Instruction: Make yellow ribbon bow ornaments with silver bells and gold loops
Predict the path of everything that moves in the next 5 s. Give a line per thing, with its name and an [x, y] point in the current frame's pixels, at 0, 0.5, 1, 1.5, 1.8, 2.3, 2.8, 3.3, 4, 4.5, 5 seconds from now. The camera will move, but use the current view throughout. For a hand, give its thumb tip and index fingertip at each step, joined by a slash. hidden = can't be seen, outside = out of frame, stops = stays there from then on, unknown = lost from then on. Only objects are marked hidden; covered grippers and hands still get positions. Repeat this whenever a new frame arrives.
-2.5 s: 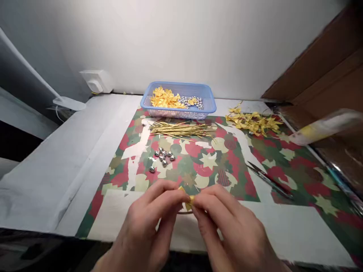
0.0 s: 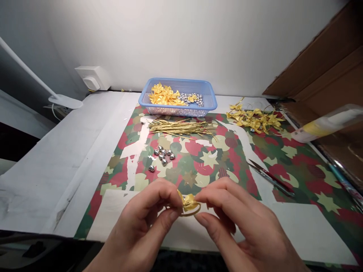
yellow ribbon bow with silver bell and gold loop: [189, 202] [185, 201] [186, 200] [189, 200] [187, 204] [192, 200] [195, 196] [189, 196] [189, 201] [188, 204] [193, 191]
needle with thin yellow thread: hidden [197, 186] [202, 181] [208, 175] [212, 171] hidden hidden hidden hidden hidden hidden
left hand: [175, 203]/[184, 210] [176, 205]/[182, 213] [179, 205]/[191, 210] [186, 200]/[193, 195] [183, 195]/[187, 199] [188, 196]/[191, 205] [198, 205]/[196, 214] [190, 200]/[186, 215] [192, 196]/[191, 207] [189, 189]/[187, 204] [194, 189]/[190, 203]
right hand: [207, 209]/[196, 210] [203, 202]/[189, 209] [199, 199]/[195, 217] [203, 192]/[196, 207] [224, 171]/[207, 170] unknown

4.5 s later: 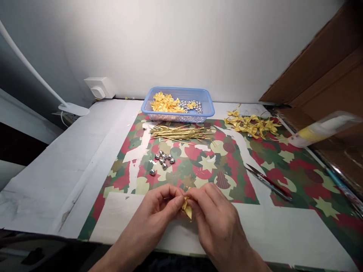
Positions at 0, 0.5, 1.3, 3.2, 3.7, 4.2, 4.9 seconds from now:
yellow ribbon bow with silver bell and gold loop: [187, 206] [191, 193] [196, 205] [187, 197] [194, 196] [188, 193] [192, 197]
metal thread snips: [270, 184] [270, 184] [270, 184] [270, 184] [269, 177] [206, 209] [205, 205]
left hand: [187, 191]/[186, 206] [192, 191]/[188, 205] [191, 203]/[181, 212] [188, 197]/[188, 196] [197, 199]/[194, 188] [193, 199]/[188, 186] [198, 203]/[194, 190]
right hand: [197, 199]/[184, 199] [207, 184]/[202, 192] [211, 194]/[205, 199] [269, 176]/[262, 171] [271, 180]/[264, 178] [212, 217]/[197, 207] [211, 208]/[204, 219]

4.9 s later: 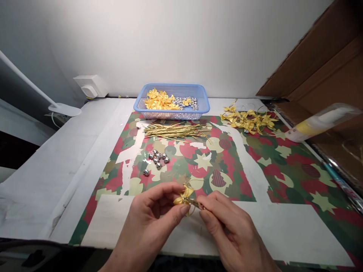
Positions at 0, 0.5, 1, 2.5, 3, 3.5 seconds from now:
yellow ribbon bow with silver bell and gold loop: [185, 197] [182, 187] [193, 196] [194, 174] [188, 162] [191, 154]
metal thread snips: [199, 206] [231, 181] [240, 185] stops
needle with thin yellow thread: hidden [203, 207] hidden hidden [200, 205] [191, 190]
left hand: [191, 203]/[187, 190] [176, 191]/[180, 178] [191, 207]/[190, 180] [199, 183]/[207, 184] [188, 159]/[195, 176] [182, 156]/[198, 129]
right hand: [205, 209]/[197, 219] [233, 185]/[227, 173] [197, 201]/[196, 219] [198, 189]/[179, 164] [201, 157]/[193, 151] [212, 119]/[193, 130]

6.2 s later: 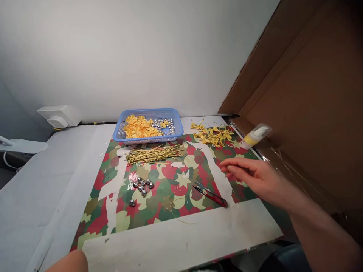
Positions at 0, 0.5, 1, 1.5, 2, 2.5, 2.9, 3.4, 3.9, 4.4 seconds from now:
needle with thin yellow thread: [187, 222] [186, 224] [180, 232] [189, 226] [198, 230] [190, 220] [187, 248] [188, 251] [197, 271] [192, 264]
right hand: [226, 166]/[219, 165] [192, 204]/[184, 207] [185, 206]/[187, 215] [201, 214]/[197, 222] [207, 208]/[205, 213] [201, 207]/[196, 210] [194, 231]/[188, 238] [200, 234]/[192, 237] [204, 253]/[211, 262] [197, 243]/[199, 252]

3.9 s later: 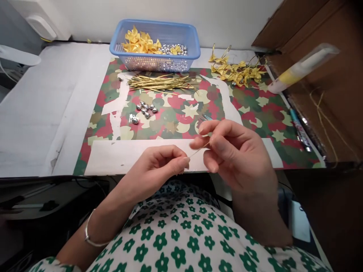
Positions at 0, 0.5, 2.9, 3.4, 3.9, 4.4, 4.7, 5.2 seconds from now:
needle with thin yellow thread: [197, 151] [193, 143] hidden [192, 138] [186, 136] [184, 130] [183, 130] [183, 124]
left hand: [190, 158]/[186, 174] [168, 141]/[164, 138] [188, 153]/[192, 159] [188, 151]/[181, 156] [179, 146]/[164, 147] [164, 137]/[150, 138] [159, 138]/[161, 140] [151, 133]/[145, 143]
right hand: [208, 136]/[213, 148] [202, 130]/[201, 143] [216, 121]/[210, 124] [219, 104]/[212, 109] [206, 111]/[201, 120] [214, 109]/[208, 119] [216, 113]/[211, 119] [204, 114]/[199, 126]

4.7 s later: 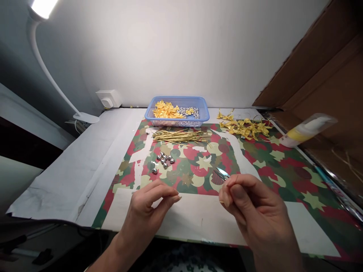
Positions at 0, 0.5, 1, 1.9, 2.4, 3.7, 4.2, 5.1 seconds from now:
needle with thin yellow thread: [201, 196] [201, 197] [203, 216] [204, 208] [194, 206] [205, 218] [209, 221] [202, 212]
left hand: [178, 196]/[179, 200] [174, 201]/[169, 210] [192, 211]/[204, 218] [196, 207]/[193, 223] [165, 189]/[168, 194] [202, 222]/[193, 229] [203, 224]/[214, 234] [195, 214]/[178, 217]
right hand: [230, 183]/[226, 187] [219, 186]/[216, 193] [222, 192]/[218, 204] [219, 182]/[215, 188] [207, 188]/[202, 194] [222, 193]/[219, 205] [227, 187]/[223, 201] [222, 183]/[217, 193]

